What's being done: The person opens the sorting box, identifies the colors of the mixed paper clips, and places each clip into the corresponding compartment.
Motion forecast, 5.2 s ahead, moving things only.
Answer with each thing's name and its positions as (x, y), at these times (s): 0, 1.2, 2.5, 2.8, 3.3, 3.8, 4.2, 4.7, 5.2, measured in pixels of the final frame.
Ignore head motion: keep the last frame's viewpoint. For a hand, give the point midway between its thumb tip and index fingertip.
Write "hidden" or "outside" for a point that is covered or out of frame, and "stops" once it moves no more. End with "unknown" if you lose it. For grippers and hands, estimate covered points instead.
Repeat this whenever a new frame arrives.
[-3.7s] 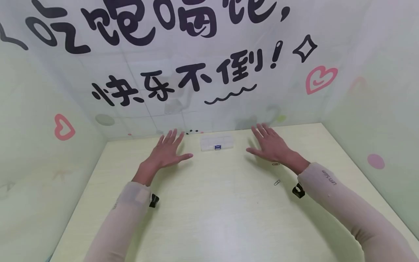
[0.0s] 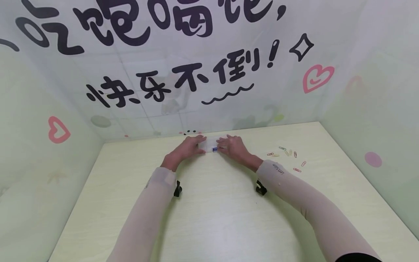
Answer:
left hand: (200, 144) (200, 144) (199, 144) (199, 144) (200, 145) (200, 142) (198, 138) (196, 131) (194, 131)
right hand: (212, 148) (212, 148) (217, 144) (220, 141) (222, 143) (223, 142) (223, 149) stops

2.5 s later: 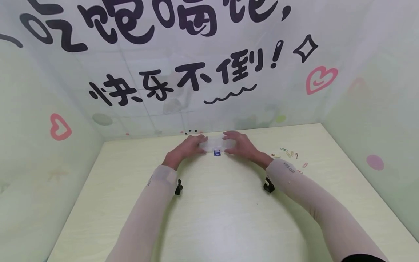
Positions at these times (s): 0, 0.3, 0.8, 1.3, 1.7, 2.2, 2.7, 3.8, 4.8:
left hand: (201, 144) (201, 144) (201, 144) (201, 141) (200, 137) (198, 131) (195, 130) (198, 132) (200, 142)

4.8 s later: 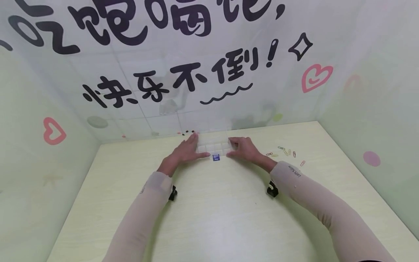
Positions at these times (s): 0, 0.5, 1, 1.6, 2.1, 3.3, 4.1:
right hand: (222, 146) (223, 147) (227, 148) (244, 149) (260, 154) (267, 164) (267, 164)

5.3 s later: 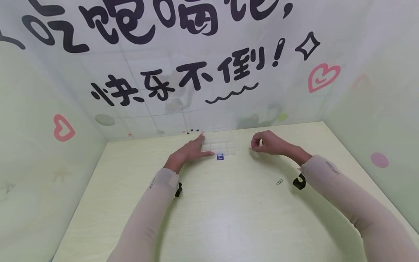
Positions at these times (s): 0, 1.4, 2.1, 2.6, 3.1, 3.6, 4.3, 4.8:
red paper clip: (251, 149) (230, 141) (231, 146) stops
right hand: (247, 149) (226, 140) (233, 141) (246, 143) (259, 147) (267, 151) (267, 154) (268, 154)

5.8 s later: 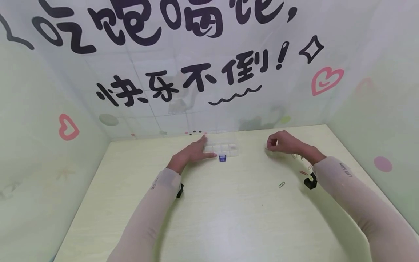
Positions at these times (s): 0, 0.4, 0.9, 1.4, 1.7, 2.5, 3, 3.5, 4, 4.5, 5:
red paper clip: (266, 148) (258, 145) (248, 141) (237, 140) (233, 141) (233, 146) stops
right hand: (263, 149) (255, 146) (244, 142) (234, 140) (229, 141) (229, 142) (235, 141) (244, 142) (260, 144) (278, 148) (292, 154)

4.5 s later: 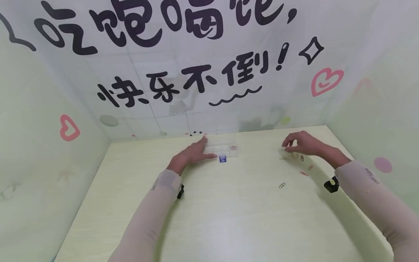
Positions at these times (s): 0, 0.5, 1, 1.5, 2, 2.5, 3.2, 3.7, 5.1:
red paper clip: (302, 158) (302, 158) (302, 158) (301, 158) (301, 158) (299, 157) (287, 149) (274, 145) (240, 141)
right hand: (278, 149) (292, 154) (296, 159) (295, 159) (296, 160) (295, 158) (282, 150) (269, 146) (236, 141)

